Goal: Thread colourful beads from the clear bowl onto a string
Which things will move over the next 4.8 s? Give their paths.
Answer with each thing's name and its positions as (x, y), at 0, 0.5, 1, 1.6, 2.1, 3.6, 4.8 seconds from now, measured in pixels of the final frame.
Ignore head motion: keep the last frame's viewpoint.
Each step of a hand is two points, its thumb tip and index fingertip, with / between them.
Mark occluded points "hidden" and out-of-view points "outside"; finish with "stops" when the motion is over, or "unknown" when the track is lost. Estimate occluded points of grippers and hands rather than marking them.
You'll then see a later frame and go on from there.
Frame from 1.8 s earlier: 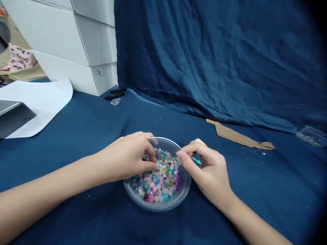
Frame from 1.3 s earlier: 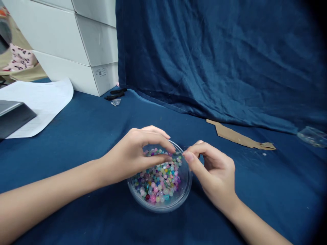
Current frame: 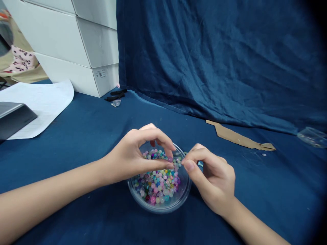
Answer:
string with threaded beads: (200, 164) (200, 164) (198, 163) (197, 162) (180, 165) (198, 161) (200, 160)
pink bead: (170, 160) (171, 160) (173, 159) (174, 159) (175, 166) hidden hidden
left hand: (176, 167)/(175, 153) (176, 168)/(172, 157) (174, 164)/(176, 158) (173, 163)/(181, 159) (174, 156)/(178, 148) (161, 147)/(163, 149) (173, 163)/(174, 160)
right hand: (186, 163)/(186, 169) (184, 161)/(185, 169) (181, 161)/(184, 171) (180, 159)/(182, 169) (170, 171)/(175, 172) (179, 153)/(176, 158) (187, 156)/(186, 163)

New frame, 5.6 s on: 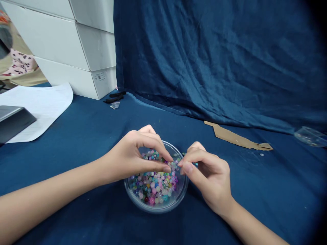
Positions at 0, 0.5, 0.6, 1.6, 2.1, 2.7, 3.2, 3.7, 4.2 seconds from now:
string with threaded beads: (196, 164) (195, 165) (194, 166) (193, 166) (175, 163) (175, 162) (190, 159) (193, 162) (198, 164)
small pale bead: (170, 164) (170, 168) (170, 168) (170, 165) (171, 166) (171, 164) (171, 159) (171, 160) (170, 157)
left hand: (172, 171)/(173, 165) (171, 178)/(172, 169) (170, 178)/(172, 168) (171, 174)/(173, 165) (171, 173)/(175, 164) (170, 173)/(176, 159) (171, 167)/(179, 156) stops
right hand: (182, 163)/(181, 170) (181, 165)/(179, 171) (181, 165)/(179, 172) (180, 165)/(179, 173) (176, 164)/(175, 172) (174, 164)/(174, 173) (174, 157)/(173, 165) (175, 164)/(172, 161) (179, 163)/(179, 166)

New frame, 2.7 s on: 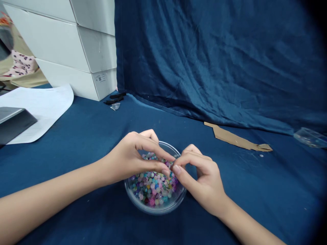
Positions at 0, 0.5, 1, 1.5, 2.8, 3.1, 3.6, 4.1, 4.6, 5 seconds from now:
string with threaded beads: (175, 163) (189, 160) (192, 163) (197, 165) (173, 164) (173, 164) (174, 164) (195, 162) (194, 163) (191, 161)
small pale bead: (171, 165) (172, 160) (171, 161) (170, 158) (169, 165) (170, 166) (170, 166) hidden hidden hidden
left hand: (170, 174)/(176, 160) (171, 168)/(179, 157) (172, 169)/(181, 157) (171, 167)/(180, 155) (171, 172)/(169, 165) (172, 174)/(171, 166) (173, 174)/(173, 163) (170, 165)/(168, 154) (174, 168)/(168, 161) (158, 156)/(157, 156)
right hand: (174, 165)/(174, 174) (174, 158)/(173, 166) (175, 165)/(172, 162) (179, 164)/(179, 167) (173, 166)/(172, 170) (171, 166)/(171, 170) (168, 169)/(164, 168) (180, 153)/(180, 160) (176, 163)/(175, 168) (175, 159)/(175, 166)

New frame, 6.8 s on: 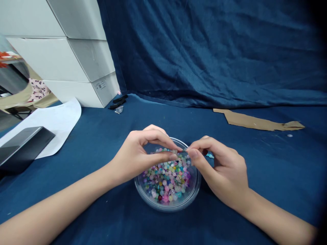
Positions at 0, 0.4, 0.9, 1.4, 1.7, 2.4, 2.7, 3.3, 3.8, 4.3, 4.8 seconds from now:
string with threaded beads: (209, 155) (206, 155) (191, 155) (198, 150) (206, 154) (199, 153) (199, 153) (209, 155) (209, 155) (208, 155) (203, 156)
small translucent bead: hidden hidden hidden hidden hidden hidden (167, 169) (177, 156) (178, 157) (178, 156) (178, 153)
left hand: (179, 160)/(179, 151) (179, 160)/(178, 153) (180, 158)/(180, 146) (178, 157)/(177, 146) (177, 156)/(177, 149) (167, 169)/(163, 168) (169, 171)/(167, 169) (178, 161)/(175, 156) (178, 161)/(178, 156) (178, 160)/(177, 156) (179, 158)/(181, 154)
right hand: (190, 151)/(190, 157) (185, 153)/(184, 158) (178, 165)/(174, 156) (198, 141)/(199, 151) (188, 151)/(189, 161) (184, 153)/(185, 160) (184, 154)/(186, 161) (194, 152)/(194, 161) (194, 152)/(197, 163) (192, 154)/(197, 165) (192, 159)/(197, 168)

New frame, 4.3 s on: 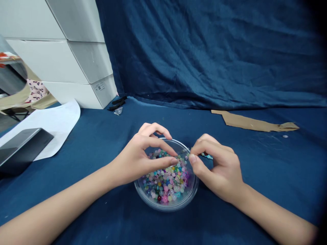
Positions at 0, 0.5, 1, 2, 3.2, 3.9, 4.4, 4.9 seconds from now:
string with threaded beads: (206, 156) (201, 157) (196, 159) (196, 159) (200, 151) (203, 154) (201, 152) (201, 152)
left hand: (177, 161)/(176, 157) (178, 159)/(180, 155) (175, 161)/(182, 155) (177, 164)/(184, 160) (175, 154)/(177, 148) (173, 159)/(176, 157) (178, 206)/(180, 198) (181, 197)/(179, 194)
right hand: (191, 155)/(196, 166) (190, 160)/(196, 169) (187, 163)/(191, 169) (188, 162)/(192, 169) (196, 138)/(194, 151) (185, 153)/(184, 158) (184, 150)/(184, 156) (183, 150)/(183, 156)

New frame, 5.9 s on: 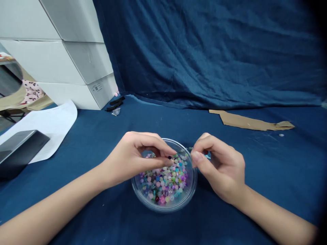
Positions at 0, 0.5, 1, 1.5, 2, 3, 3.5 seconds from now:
string with threaded beads: (207, 156) (190, 151) (181, 161) (180, 162) (177, 163) (174, 161) (192, 150)
left hand: (173, 164)/(177, 159) (175, 167)/(176, 158) (176, 170)/(170, 161) (175, 170)/(170, 166) (175, 167)/(172, 164) (174, 163)/(166, 161) (172, 160)/(167, 157)
right hand: (193, 152)/(194, 160) (186, 162)/(186, 166) (183, 163)/(184, 168) (183, 164)/(184, 169) (179, 166)/(180, 171) (172, 168)/(174, 172) (190, 139)/(184, 141)

